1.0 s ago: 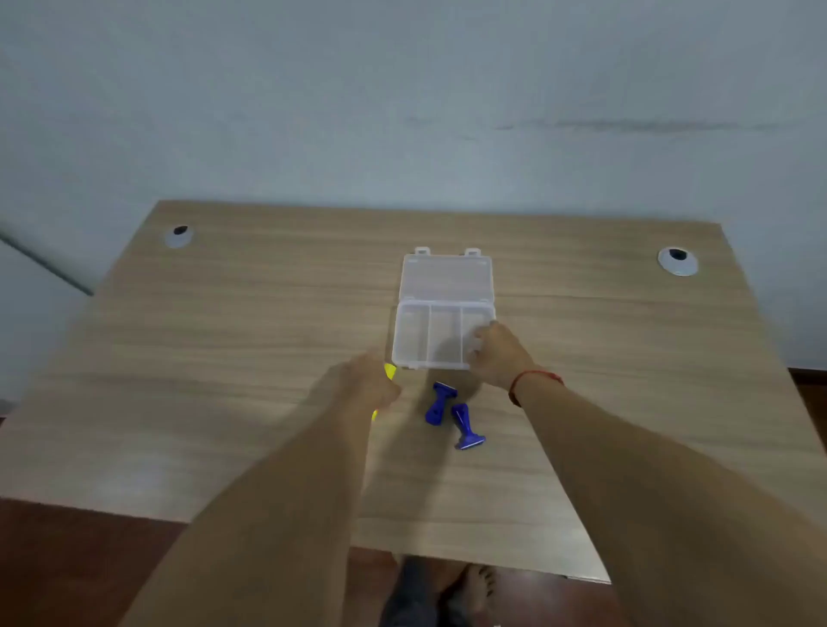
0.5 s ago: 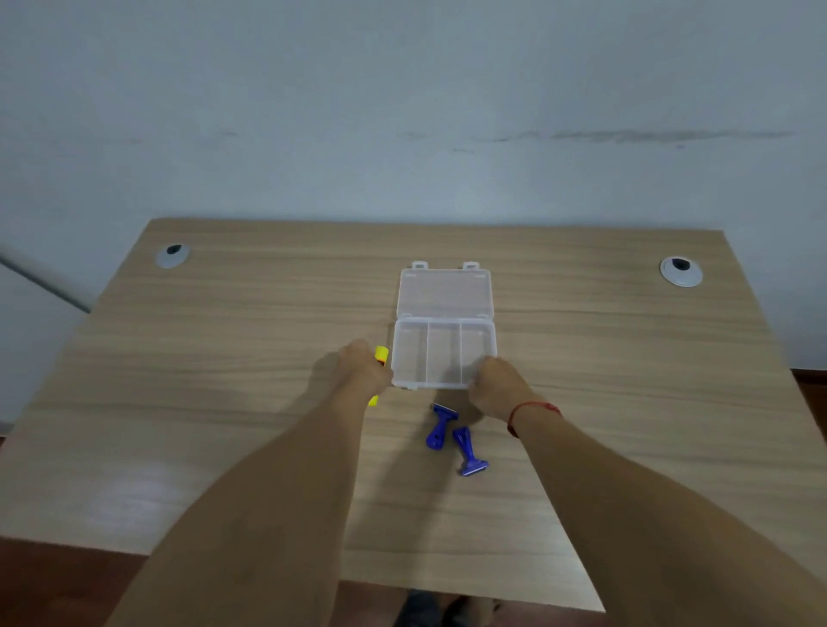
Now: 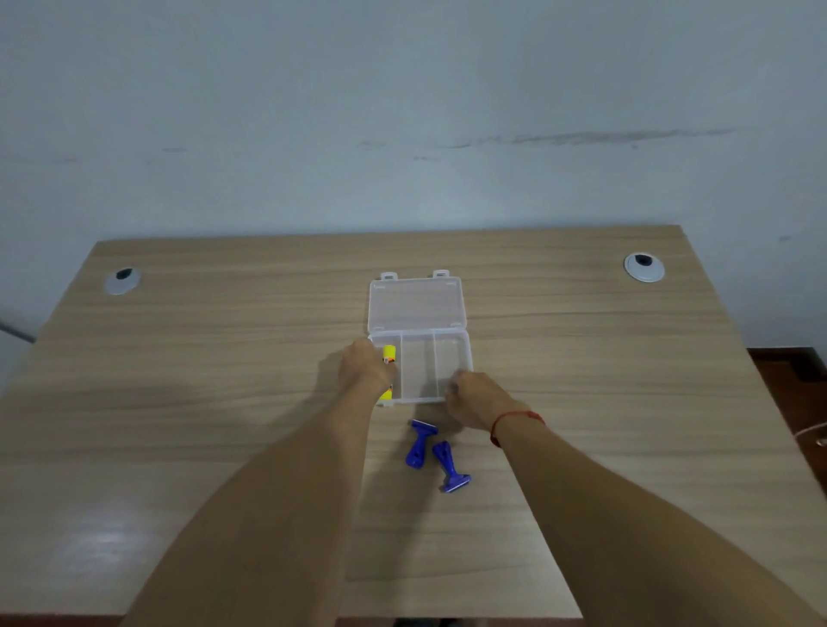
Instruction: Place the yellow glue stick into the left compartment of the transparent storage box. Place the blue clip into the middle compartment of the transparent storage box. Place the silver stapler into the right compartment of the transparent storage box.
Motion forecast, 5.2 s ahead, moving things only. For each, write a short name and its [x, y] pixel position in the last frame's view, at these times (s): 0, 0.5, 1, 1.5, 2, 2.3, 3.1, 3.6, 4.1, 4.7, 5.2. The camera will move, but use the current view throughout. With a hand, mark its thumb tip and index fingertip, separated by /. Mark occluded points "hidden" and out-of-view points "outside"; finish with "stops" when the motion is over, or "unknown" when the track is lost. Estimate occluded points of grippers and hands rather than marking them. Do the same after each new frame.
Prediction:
blue T-shaped clip: [420, 443] [420, 443] [418, 444] [408, 356] [417, 355] stops
blue T-shaped clip: [450, 467] [450, 467] [448, 464] [444, 381] [429, 370] [425, 382] [424, 369] stops
silver-blue stapler: hidden hidden [537, 430] [537, 430] [537, 430] [537, 430] [537, 430] [533, 446] [506, 396] [447, 367] [449, 363]
left hand: [393, 364]/[376, 358] [398, 407]/[380, 394] [421, 449]/[411, 452] [412, 361]/[411, 366] [403, 348]/[405, 359] [405, 346]/[406, 351] [404, 368]/[407, 364] [428, 358]/[408, 341] [432, 363]/[409, 348] [383, 334]/[379, 326] [379, 280]/[380, 294]
right hand: [450, 392]/[453, 393] [461, 406]/[462, 394] [447, 467]/[455, 457] [445, 386]/[454, 389] [423, 374]/[435, 369] [440, 366]/[442, 364] [435, 389]/[427, 383] [516, 421]/[535, 402] [504, 403]/[518, 393] [454, 347]/[460, 345] [456, 263]/[458, 293]

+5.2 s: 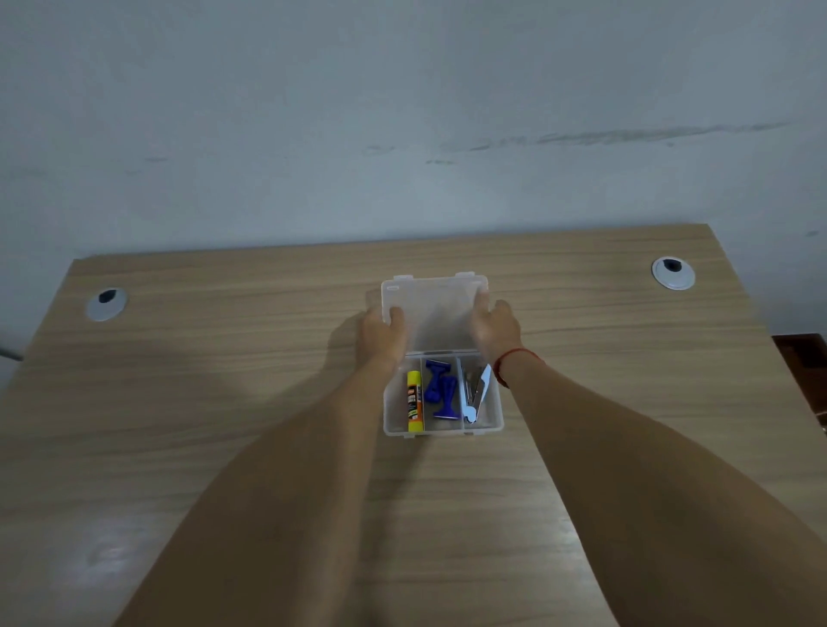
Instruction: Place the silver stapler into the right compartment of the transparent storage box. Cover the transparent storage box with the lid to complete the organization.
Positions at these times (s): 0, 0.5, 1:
transparent storage box with hinged lid: [439, 361] [449, 384] [443, 389]
left hand: [395, 303]/[394, 315] [396, 330]/[369, 331] [417, 398]/[391, 392]
right hand: [481, 284]/[481, 312] [488, 323]/[500, 352] [469, 415]/[483, 397]

